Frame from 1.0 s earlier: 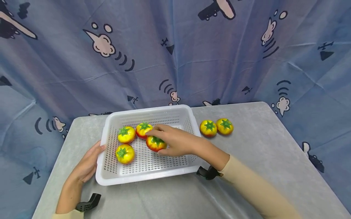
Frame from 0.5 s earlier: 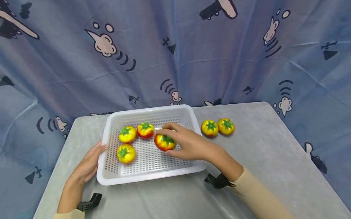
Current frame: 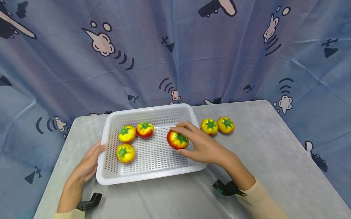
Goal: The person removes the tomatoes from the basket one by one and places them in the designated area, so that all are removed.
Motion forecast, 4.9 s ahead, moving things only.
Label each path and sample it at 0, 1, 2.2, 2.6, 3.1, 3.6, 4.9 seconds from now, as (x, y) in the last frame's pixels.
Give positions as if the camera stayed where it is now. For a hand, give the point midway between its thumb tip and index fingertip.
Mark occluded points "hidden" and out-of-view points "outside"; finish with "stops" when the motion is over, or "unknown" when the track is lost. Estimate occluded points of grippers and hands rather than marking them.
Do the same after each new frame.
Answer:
red and yellow tomato: (178, 139) (200, 132) (226, 122) (231, 120) (238, 119) (241, 119) (242, 125)
right hand: (180, 141) (203, 134) (229, 121) (234, 119) (242, 118) (245, 117) (245, 122)

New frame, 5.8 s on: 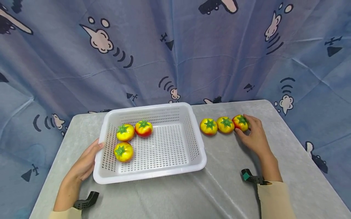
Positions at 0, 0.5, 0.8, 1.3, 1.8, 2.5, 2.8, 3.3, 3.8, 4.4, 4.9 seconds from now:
right hand: (246, 122) (250, 120) (249, 120) (241, 118) (233, 119) (225, 120) (222, 120) (205, 119) (188, 119) (167, 120) (155, 120)

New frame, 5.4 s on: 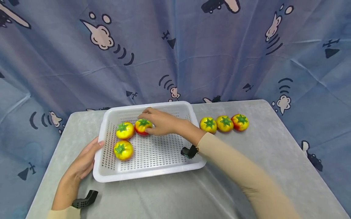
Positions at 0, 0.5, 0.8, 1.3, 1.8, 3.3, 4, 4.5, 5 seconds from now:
red and yellow tomato: (143, 127) (143, 127) (142, 127) (144, 128) (145, 130) (158, 128) (173, 127) (185, 127) (198, 127)
right hand: (148, 125) (141, 127) (142, 128) (146, 129) (146, 130) (159, 131) (174, 130) (187, 130) (200, 129)

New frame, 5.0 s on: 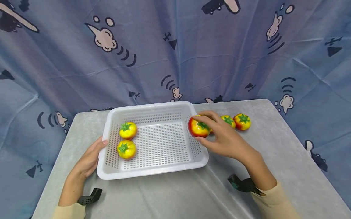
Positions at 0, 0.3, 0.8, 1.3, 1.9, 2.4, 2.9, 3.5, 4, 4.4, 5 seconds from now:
red and yellow tomato: (200, 127) (207, 128) (214, 132) (215, 135) (215, 140) stops
right hand: (201, 128) (208, 129) (216, 133) (217, 136) (217, 140) (218, 141) (218, 141) (218, 141) (219, 139) (219, 135) (210, 130)

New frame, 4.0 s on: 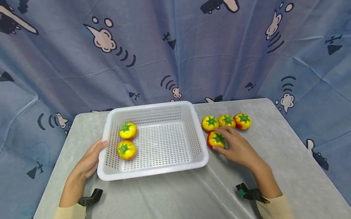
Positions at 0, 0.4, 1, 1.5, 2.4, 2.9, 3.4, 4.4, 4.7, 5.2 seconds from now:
right hand: (219, 139) (219, 135) (210, 130) (196, 130) (175, 131) (164, 131) (154, 134) (138, 140) (134, 141) (129, 147)

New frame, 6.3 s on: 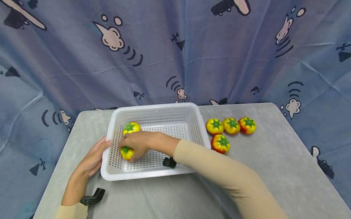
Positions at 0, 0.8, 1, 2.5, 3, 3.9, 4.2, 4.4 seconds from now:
mostly yellow tomato: (128, 152) (133, 149) (136, 148) (173, 137) (187, 135) (212, 132) (219, 133) (222, 133)
right hand: (131, 154) (134, 151) (137, 151) (175, 140) (189, 138) (214, 134) (221, 133) (224, 133)

